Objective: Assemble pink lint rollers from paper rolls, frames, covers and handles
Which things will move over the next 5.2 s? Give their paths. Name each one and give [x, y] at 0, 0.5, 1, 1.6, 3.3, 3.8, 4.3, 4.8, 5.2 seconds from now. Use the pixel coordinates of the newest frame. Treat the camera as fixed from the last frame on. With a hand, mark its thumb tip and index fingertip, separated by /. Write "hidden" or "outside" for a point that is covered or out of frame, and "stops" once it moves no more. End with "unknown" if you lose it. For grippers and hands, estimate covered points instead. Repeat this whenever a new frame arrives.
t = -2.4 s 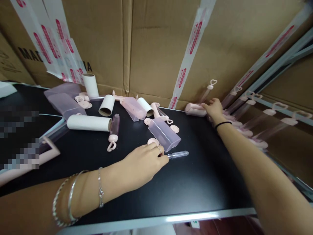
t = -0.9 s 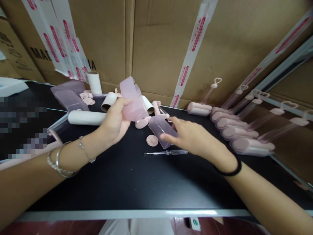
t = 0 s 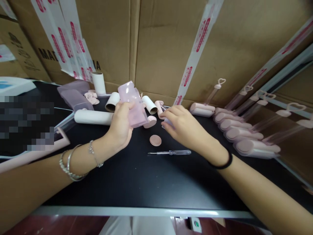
white paper roll: [94, 117] [77, 116] [108, 121] [158, 128] [142, 128] [135, 129] [142, 130] [148, 128] [174, 106]
translucent purple cover: [133, 104] [103, 67] [149, 109] [124, 104] [104, 121] stops
translucent purple cover: [169, 121] [179, 136] stops
left hand: [134, 102]/[133, 100] [98, 66]/[111, 68] [154, 110]/[146, 94] [127, 115]/[122, 101] unknown
right hand: [162, 123]/[160, 119] [107, 124]/[112, 123] unknown

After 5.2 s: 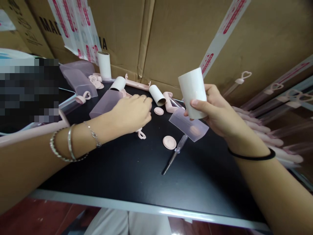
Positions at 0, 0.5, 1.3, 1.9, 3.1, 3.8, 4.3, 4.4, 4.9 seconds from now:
white paper roll: [193, 93] [179, 111] [160, 120] [159, 120] [161, 121] [165, 101] [197, 121] [180, 130] [178, 131]
round pink end cap: [159, 111] [156, 128] hidden hidden hidden hidden [214, 107] [189, 119] [187, 120]
left hand: [148, 112]/[147, 109] [154, 126]/[152, 127] [142, 113]/[153, 103] [141, 116]/[153, 104] [142, 118]/[157, 107] [169, 111]/[168, 78] [151, 116]/[162, 97] [152, 117]/[163, 96] [150, 119]/[163, 98]
right hand: [188, 98]/[195, 91] [180, 108]/[179, 95] [159, 118]/[151, 101] [159, 118]/[150, 103] [159, 122]/[154, 106] [172, 113]/[171, 93] [189, 121]/[184, 106] [177, 130]/[174, 116] [176, 130]/[173, 118]

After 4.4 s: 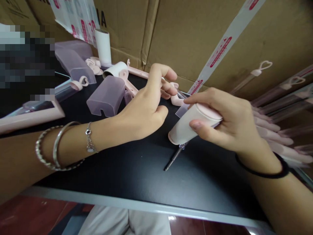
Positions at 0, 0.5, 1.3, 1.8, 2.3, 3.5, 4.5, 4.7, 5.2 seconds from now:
white paper roll: [193, 125] [189, 126] [183, 112] [193, 103] [197, 103] [193, 108] [199, 109] [191, 121] [192, 119]
pink roller frame: [130, 85] [130, 85] [133, 80] [148, 79] [148, 79] [148, 79] [144, 84] [149, 93] [173, 106]
round pink end cap: [172, 137] [172, 137] [172, 137] [146, 119] [139, 123] [170, 110] [187, 122] [194, 144] [197, 161]
round pink end cap: [209, 112] [204, 114] [201, 102] hidden hidden hidden hidden hidden hidden
left hand: [159, 108]/[174, 84] [157, 111]/[175, 85] [145, 95]/[145, 89] [146, 125]/[141, 116] [138, 128]/[143, 121] [169, 105]/[187, 97] [151, 108]/[152, 95] [147, 110]/[145, 108] [164, 130]/[160, 130]
right hand: [190, 124]/[186, 109] [187, 124]/[183, 111] [184, 115]/[192, 95] [205, 99]/[210, 85] [207, 102]/[213, 85] [210, 103]/[208, 98] [211, 94]/[206, 99] [191, 101]/[185, 98] [195, 101]/[185, 102]

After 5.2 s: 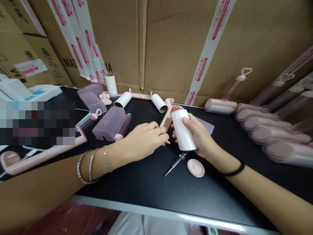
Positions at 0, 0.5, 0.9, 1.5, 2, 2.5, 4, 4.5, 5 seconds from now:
white paper roll: [184, 130] [188, 124] [201, 115] [187, 119] [183, 121] [183, 123] [186, 125] [190, 118] [185, 122]
pink roller frame: [167, 121] [152, 116] [147, 124] [147, 124] [147, 124] [147, 124] [147, 124] [164, 123] [174, 113]
round pink end cap: [196, 168] [196, 168] [197, 168] [166, 127] [170, 125] [171, 133] [174, 140] [177, 128] [174, 137]
left hand: [163, 142]/[161, 142] [160, 135]/[155, 134] [188, 187]/[194, 168] [166, 119]/[162, 124] [176, 126]/[172, 118] [178, 135]/[180, 124] [180, 143]/[190, 123] [167, 139]/[166, 134] [164, 134]/[165, 135]
right hand: [180, 116]/[177, 116] [187, 113]/[191, 104] [211, 101]/[213, 106] [196, 106]/[197, 111] [194, 107]/[189, 112] [194, 108]/[190, 114] [200, 107]/[193, 111] [198, 105]/[201, 108] [193, 110]/[194, 111]

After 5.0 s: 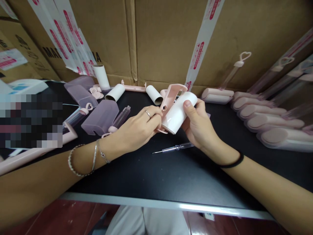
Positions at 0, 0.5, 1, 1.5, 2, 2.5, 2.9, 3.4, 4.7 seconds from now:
white paper roll: [179, 112] [180, 112] [175, 114] [173, 115] [174, 117] [172, 120] [174, 116] hidden [173, 115]
pink roller frame: [168, 103] [168, 104] [162, 107] [161, 116] [161, 119] [159, 123] [160, 118] [157, 107] [157, 120]
left hand: [158, 126]/[158, 128] [162, 131]/[164, 133] [163, 131]/[171, 113] [163, 136]/[172, 111] [160, 136]/[183, 117] [166, 147]/[166, 103] [172, 149]/[163, 102] [166, 134]/[166, 123] [161, 124]/[170, 107]
right hand: [187, 99]/[188, 101] [186, 99]/[187, 102] [176, 109]/[182, 97] [173, 112]/[178, 98] [175, 108]/[176, 103] [170, 111]/[172, 104] [175, 113]/[177, 93] unknown

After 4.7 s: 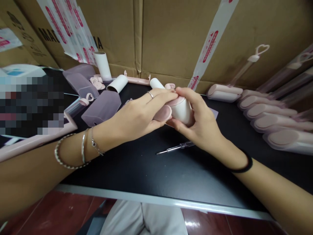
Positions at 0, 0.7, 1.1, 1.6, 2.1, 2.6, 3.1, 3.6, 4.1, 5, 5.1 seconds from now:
white paper roll: [181, 110] [180, 116] [180, 115] [178, 116] [178, 120] [176, 123] [131, 74] [139, 92] [156, 110] [185, 103] [188, 102]
pink roller frame: [163, 114] [165, 117] [165, 117] [162, 116] [164, 121] [161, 123] [120, 88] [128, 101] [142, 112] [171, 99] [176, 98]
translucent purple cover: [214, 114] [214, 114] [214, 114] [214, 114] [214, 114] [214, 114] [187, 109] [195, 109] [177, 111] [190, 105] [192, 103]
handle with pink heart loop: [121, 116] [121, 116] [121, 116] [121, 116] [121, 116] [121, 116] [121, 116] [121, 116] [121, 116] [121, 116] [112, 125]
left hand: [167, 119]/[178, 100] [163, 120]/[168, 118] [162, 118]/[169, 115] [162, 122]/[165, 108] [168, 131]/[169, 103] [168, 135]/[173, 108] [124, 49]/[133, 61] [133, 65]/[142, 78] [154, 85]/[157, 87] [147, 100]/[138, 96] [137, 109]/[129, 106]
right hand: [170, 122]/[171, 92] [180, 122]/[166, 108] [180, 121]/[166, 107] [179, 124]/[164, 105] [175, 131]/[167, 110] [170, 134]/[167, 116] [179, 116]/[175, 110] [193, 115]/[196, 100] [174, 115]/[169, 102] [183, 103]/[177, 94] [192, 96]/[180, 94]

